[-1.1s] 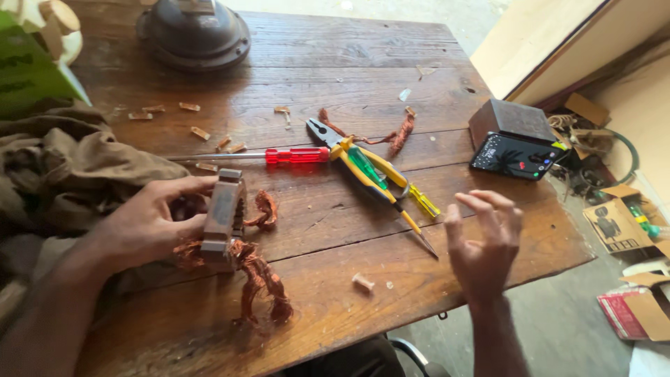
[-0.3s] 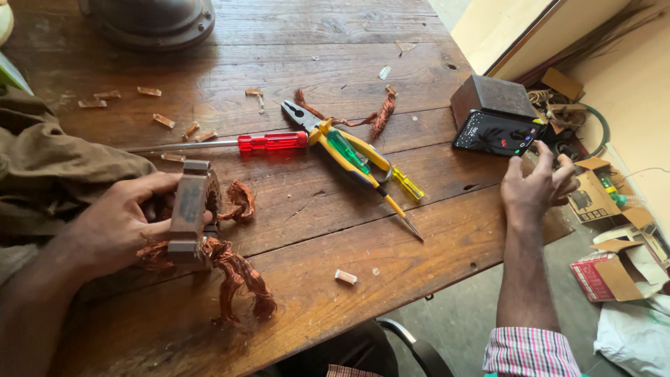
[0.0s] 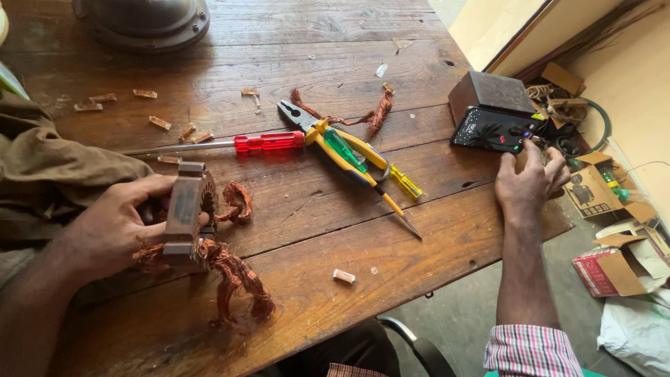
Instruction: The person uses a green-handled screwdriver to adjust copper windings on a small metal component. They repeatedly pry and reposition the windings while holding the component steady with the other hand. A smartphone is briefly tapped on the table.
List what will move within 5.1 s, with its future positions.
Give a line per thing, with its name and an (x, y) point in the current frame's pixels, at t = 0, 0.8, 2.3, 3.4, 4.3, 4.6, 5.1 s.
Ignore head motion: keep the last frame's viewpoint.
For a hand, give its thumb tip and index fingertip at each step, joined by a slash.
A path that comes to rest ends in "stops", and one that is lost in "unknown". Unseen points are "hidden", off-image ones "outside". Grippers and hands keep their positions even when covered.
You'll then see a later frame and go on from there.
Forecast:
green-handled screwdriver: (372, 181) (372, 181) (372, 181) (372, 181) (372, 181) (379, 187) (358, 225)
left hand: (197, 226)/(201, 191) (190, 226)/(196, 192) (193, 223)/(199, 205) (193, 227)/(196, 208) (186, 221)/(197, 191) (195, 221)/(206, 193) (210, 224)/(205, 202)
right hand: (506, 152)/(524, 138) (503, 154)/(527, 138) (505, 156)/(543, 129) (507, 162)/(511, 146) (380, 189)/(389, 184) (389, 207)/(398, 202) (289, 215)/(305, 215)

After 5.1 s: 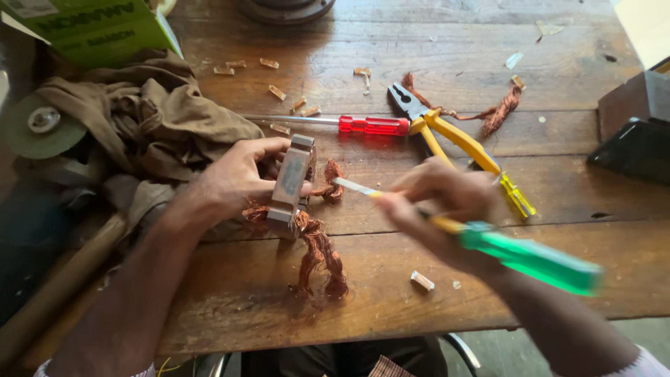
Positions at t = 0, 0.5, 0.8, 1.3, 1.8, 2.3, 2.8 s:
green-handled screwdriver: (461, 230) (397, 260) (390, 263) (395, 267) (388, 268) (397, 265) (401, 261)
left hand: (308, 193)/(305, 172) (292, 199)/(303, 161) (292, 211)/(306, 164) (281, 190)/(293, 159) (284, 193)/(298, 170) (293, 197)/(307, 170) (295, 197)/(306, 169)
right hand: (386, 202)/(402, 206) (343, 228)/(357, 228) (336, 235)/(349, 231) (337, 231)/(355, 230) (333, 238)/(350, 236) (339, 235)/(355, 234) (341, 233)/(355, 231)

